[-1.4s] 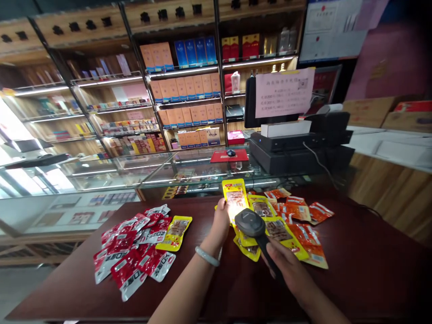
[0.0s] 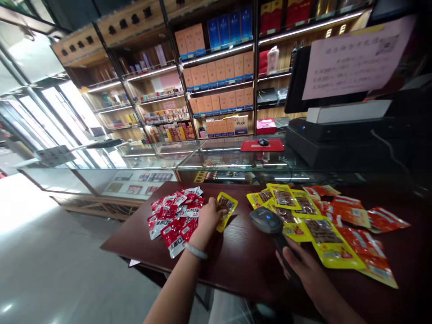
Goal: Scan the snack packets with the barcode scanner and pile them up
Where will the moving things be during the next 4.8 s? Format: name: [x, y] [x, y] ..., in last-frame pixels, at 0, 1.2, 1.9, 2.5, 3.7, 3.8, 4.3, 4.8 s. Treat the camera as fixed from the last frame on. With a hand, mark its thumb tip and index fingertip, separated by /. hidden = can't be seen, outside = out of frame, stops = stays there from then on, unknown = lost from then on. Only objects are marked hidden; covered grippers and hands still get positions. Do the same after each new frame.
gray handheld barcode scanner: [271, 227] [315, 225] [255, 241] [230, 203] [250, 209] [246, 213] [242, 221] [231, 237]
yellow snack packet: [226, 210] [284, 193] [284, 198] stops
red and white snack packet: [197, 235] [197, 235] [197, 235] [212, 234] [226, 219] [227, 223] [229, 230] [256, 221]
left hand: [225, 211]/[217, 206] [278, 200]/[277, 189] [194, 239]/[179, 232] [213, 236]/[197, 219] [226, 227]/[221, 226] [225, 229]/[221, 226] [230, 232]/[227, 225] [189, 239]/[172, 232]
right hand: [283, 245]/[274, 235] [326, 243]/[318, 246] [266, 257]/[258, 246] [241, 216]/[237, 212] [256, 225]/[253, 229] [254, 229]/[248, 224] [252, 238]/[242, 225] [243, 253]/[236, 238]

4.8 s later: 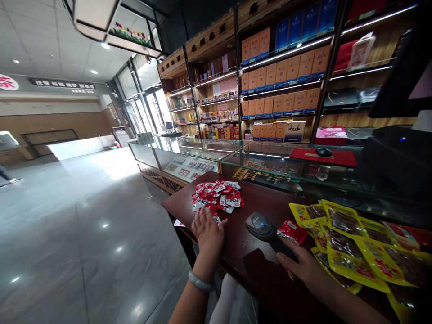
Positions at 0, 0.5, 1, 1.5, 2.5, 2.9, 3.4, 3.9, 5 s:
gray handheld barcode scanner: [265, 232] [276, 226] [279, 225] [278, 225] [279, 224] [278, 225] [289, 218] [286, 220] [285, 221]
red and white snack packet: [212, 217] [238, 221] [253, 227] [286, 247] stops
red and white snack packet: hidden hidden hidden hidden [259, 228] [253, 225] [261, 215] [259, 209] [272, 227]
red and white snack packet: hidden hidden hidden hidden hidden hidden hidden [236, 202] [250, 221]
left hand: [223, 220]/[210, 209] [235, 231]/[230, 214] [252, 235]/[248, 221] [247, 216]/[243, 201] [255, 231]/[242, 226] [245, 226]/[240, 222] [253, 218]/[247, 216] [252, 215]/[247, 213] [247, 224]/[245, 209]
right hand: [277, 252]/[270, 237] [287, 246]/[278, 234] [290, 242]/[279, 233] [291, 242]/[285, 245] [291, 240]/[285, 243] [290, 241]/[283, 245] [299, 234]/[287, 229] stops

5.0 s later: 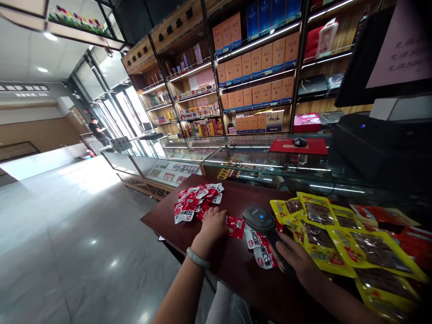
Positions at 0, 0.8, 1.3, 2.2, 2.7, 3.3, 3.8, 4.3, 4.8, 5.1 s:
gray handheld barcode scanner: [264, 225] [259, 228] [252, 231] [238, 237] [253, 237] [269, 231] [201, 212] [219, 206] [251, 207] [240, 208]
red and white snack packet: [234, 227] [232, 216] [268, 219] [268, 219] [268, 219] hidden hidden hidden hidden hidden
red and white snack packet: hidden [205, 216] [200, 211] [216, 227] [239, 225] [241, 227] [241, 230] [241, 230] hidden hidden
red and white snack packet: hidden hidden hidden [184, 213] [184, 213] [184, 213] [184, 210] [209, 210] [249, 225] [246, 229]
left hand: [231, 230]/[228, 213] [232, 216]/[228, 215] [228, 220]/[222, 207] [218, 235]/[213, 233] [238, 235]/[237, 231] [244, 225]/[240, 211] [190, 211]/[180, 212] [213, 208]/[209, 208] [248, 213]/[245, 208] [223, 201]/[217, 191]

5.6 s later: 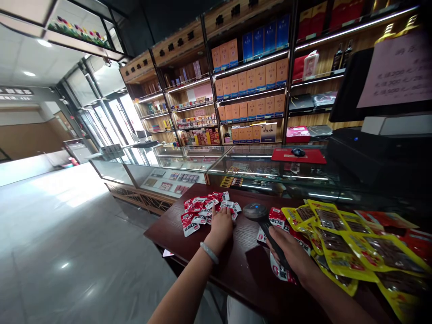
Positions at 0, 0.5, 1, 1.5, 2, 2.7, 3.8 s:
gray handheld barcode scanner: [260, 217] [265, 222] [267, 230] [275, 230] [282, 230] [282, 239] [274, 237]
red and white snack packet: [232, 208] [238, 219] [233, 210] [251, 205] [247, 221] [255, 208] [283, 216]
red and white snack packet: [231, 216] [244, 235] stops
left hand: [234, 218]/[232, 211] [236, 225]/[226, 222] [225, 211]/[223, 214] [245, 207]/[242, 211] [245, 224]/[238, 217] [245, 205]/[244, 205] [240, 232]/[232, 220]
right hand: [268, 226]/[272, 240] [274, 231]/[277, 244] [278, 241]/[282, 256] [288, 243]/[288, 258] [294, 244]/[292, 255] [297, 251]/[289, 256] [288, 249]/[282, 256]

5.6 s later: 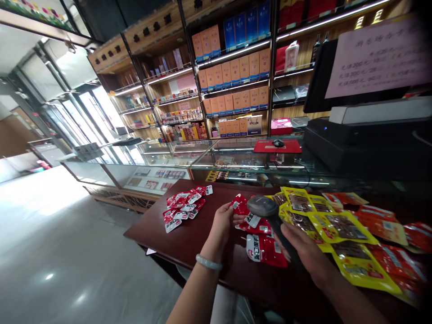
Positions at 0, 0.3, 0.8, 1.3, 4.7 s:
gray handheld barcode scanner: [268, 212] [289, 203] [228, 188] [214, 188] [248, 198]
red and white snack packet: [241, 208] [256, 212] [244, 224] hidden hidden
red and white snack packet: [205, 191] [205, 191] [205, 191] [202, 191] [251, 220]
left hand: [238, 206]/[238, 204] [255, 211]/[253, 205] [240, 207]/[240, 202] [208, 187]/[204, 185] [222, 212]/[214, 200]
right hand: [279, 224]/[278, 237] [300, 215]/[298, 230] [234, 191]/[236, 203] [219, 189]/[222, 198] [255, 201]/[259, 212]

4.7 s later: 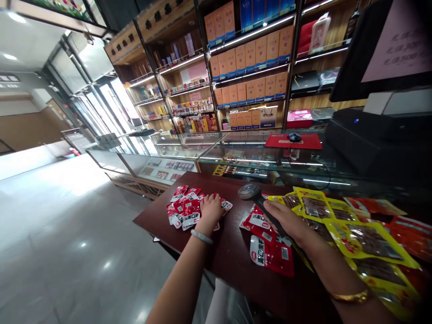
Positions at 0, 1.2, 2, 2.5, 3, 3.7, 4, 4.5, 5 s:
gray handheld barcode scanner: [255, 197] hidden [246, 205] [244, 204] [243, 205] [210, 212] [220, 203] [239, 199] [227, 209]
red and white snack packet: [223, 205] [240, 190] [264, 192] stops
red and white snack packet: hidden [210, 220] [217, 221] [226, 209] [228, 207] [233, 204] [233, 204] hidden hidden
red and white snack packet: hidden hidden hidden [191, 217] [191, 217] [191, 216] [201, 211] [219, 207] [226, 221]
left hand: [227, 208]/[219, 195] [238, 187]/[239, 189] [219, 227]/[207, 224] [227, 214]/[220, 213] unknown

